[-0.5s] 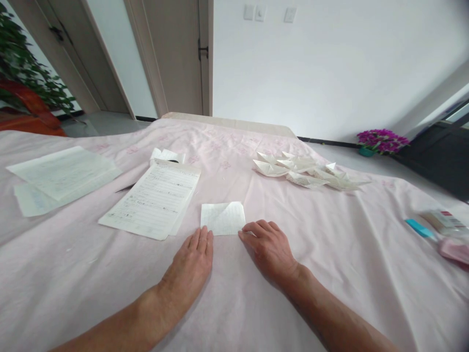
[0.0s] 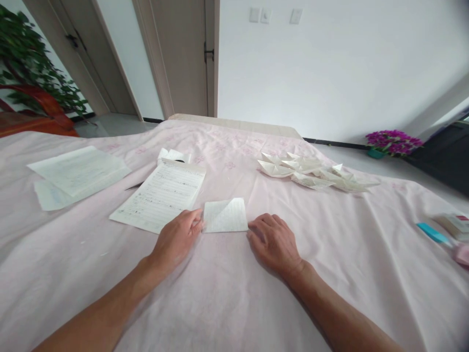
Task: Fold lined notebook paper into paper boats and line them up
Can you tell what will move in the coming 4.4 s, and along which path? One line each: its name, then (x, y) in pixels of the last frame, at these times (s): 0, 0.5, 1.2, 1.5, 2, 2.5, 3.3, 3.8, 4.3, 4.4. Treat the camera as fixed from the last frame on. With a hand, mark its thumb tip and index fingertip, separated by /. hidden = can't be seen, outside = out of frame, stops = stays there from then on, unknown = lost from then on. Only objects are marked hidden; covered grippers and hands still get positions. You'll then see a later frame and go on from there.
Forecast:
left hand: (200, 223)/(204, 213) (208, 224)/(202, 201) (212, 226)/(220, 228) (214, 231)/(221, 229) (202, 229)/(213, 226) (202, 229)/(213, 224) (208, 235)/(216, 229) stops
right hand: (253, 231)/(250, 230) (247, 226)/(246, 220) (263, 231)/(249, 216) (243, 234)/(236, 235) (239, 224)/(246, 233) (241, 223)/(249, 227) (242, 223)/(247, 229) (242, 222)/(246, 229) (241, 218)/(246, 229) (241, 218)/(246, 228)

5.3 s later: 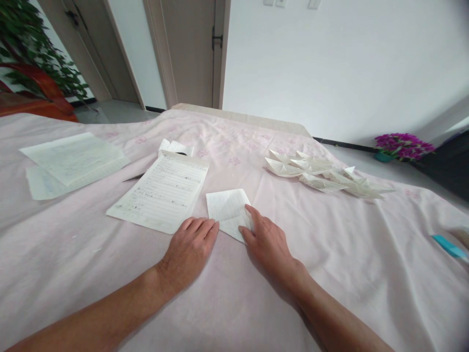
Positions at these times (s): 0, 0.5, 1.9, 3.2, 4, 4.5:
folded lined notebook paper: (230, 212) (231, 219) (247, 202) (244, 212) stops
left hand: (212, 236)/(219, 227) (214, 237)/(225, 230) (234, 215)/(235, 206) stops
right hand: (245, 226)/(247, 208) (242, 233)/(240, 216) (237, 183)/(240, 181) (239, 193)/(234, 196) (239, 196)/(232, 194) (250, 194)/(240, 197)

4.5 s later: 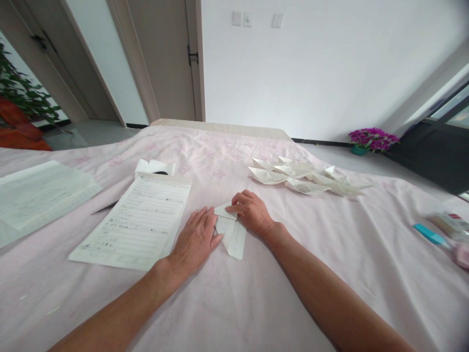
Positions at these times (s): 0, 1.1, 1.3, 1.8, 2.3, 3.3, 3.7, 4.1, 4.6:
folded lined notebook paper: (232, 229) (232, 230) (231, 228) (232, 214) (236, 216) (232, 216) stops
left hand: (219, 234)/(218, 222) (220, 234)/(227, 217) (221, 233)/(227, 217) (229, 231)/(225, 235) (230, 227)/(233, 211) (231, 230)/(236, 224) stops
right hand: (236, 208)/(226, 213) (233, 217)/(230, 202) (239, 213)/(239, 199) (261, 222)/(249, 213) (239, 251)/(239, 224) (242, 218)/(244, 202) (242, 217)/(241, 204) (243, 218)/(242, 203) (241, 219)/(240, 200)

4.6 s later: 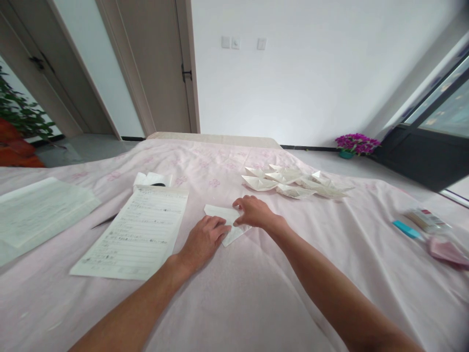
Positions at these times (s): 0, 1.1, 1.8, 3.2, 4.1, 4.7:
right hand: (236, 225)/(235, 207) (235, 223)/(232, 209) (235, 224)/(231, 209) (236, 221)/(230, 210) (236, 219)/(228, 214) (235, 220)/(226, 214)

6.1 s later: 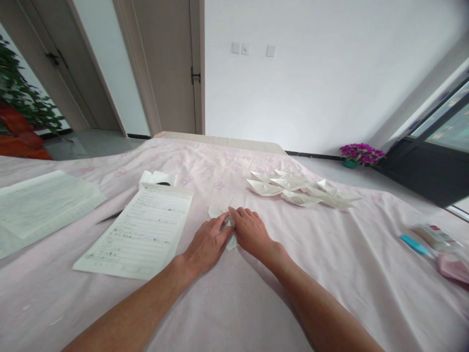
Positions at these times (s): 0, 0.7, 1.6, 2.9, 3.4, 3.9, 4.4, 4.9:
folded lined notebook paper: (230, 227) (231, 226) (234, 229) (236, 236) (237, 236) (239, 235) (234, 229) (239, 236)
left hand: (228, 234)/(234, 228) (228, 235)/(234, 231) (219, 218)/(217, 217) (205, 230)/(214, 230) (208, 232)/(218, 232) (238, 256)/(242, 234) (237, 254)/(245, 233) (233, 256)/(234, 233)
right hand: (240, 225)/(230, 210) (241, 223)/(240, 219) (252, 226)/(251, 224) (258, 233)/(250, 232) (257, 233)/(250, 233) (259, 233)/(252, 233) (232, 253)/(231, 226) (255, 250)/(254, 226)

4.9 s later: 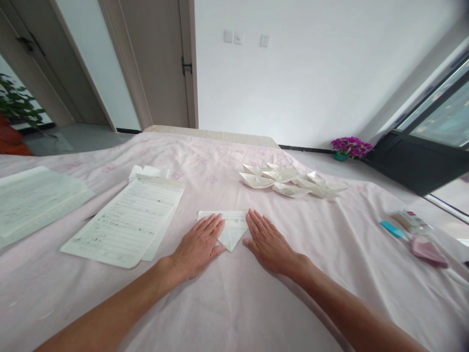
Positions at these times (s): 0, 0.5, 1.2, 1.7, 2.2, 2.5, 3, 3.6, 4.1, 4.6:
folded lined notebook paper: (231, 227) (228, 226) (228, 227) (230, 228) (231, 226) (232, 227) (232, 221) (229, 221) (221, 207) (216, 201)
left hand: (225, 246)/(227, 224) (206, 224)/(206, 225) (205, 219)/(204, 221) (207, 225)/(207, 212) (209, 221)/(205, 224) (212, 216)/(213, 218) (205, 220)/(215, 221) (214, 226)/(218, 228) (203, 215)/(206, 216) (202, 211)/(204, 210)
right hand: (246, 240)/(246, 217) (247, 225)/(245, 218) (250, 221)/(246, 219) (254, 215)/(247, 219) (254, 224)/(254, 203) (258, 220)/(253, 215) (262, 226)/(248, 222) (257, 229)/(245, 225) (258, 220)/(248, 217) (235, 247)/(225, 231)

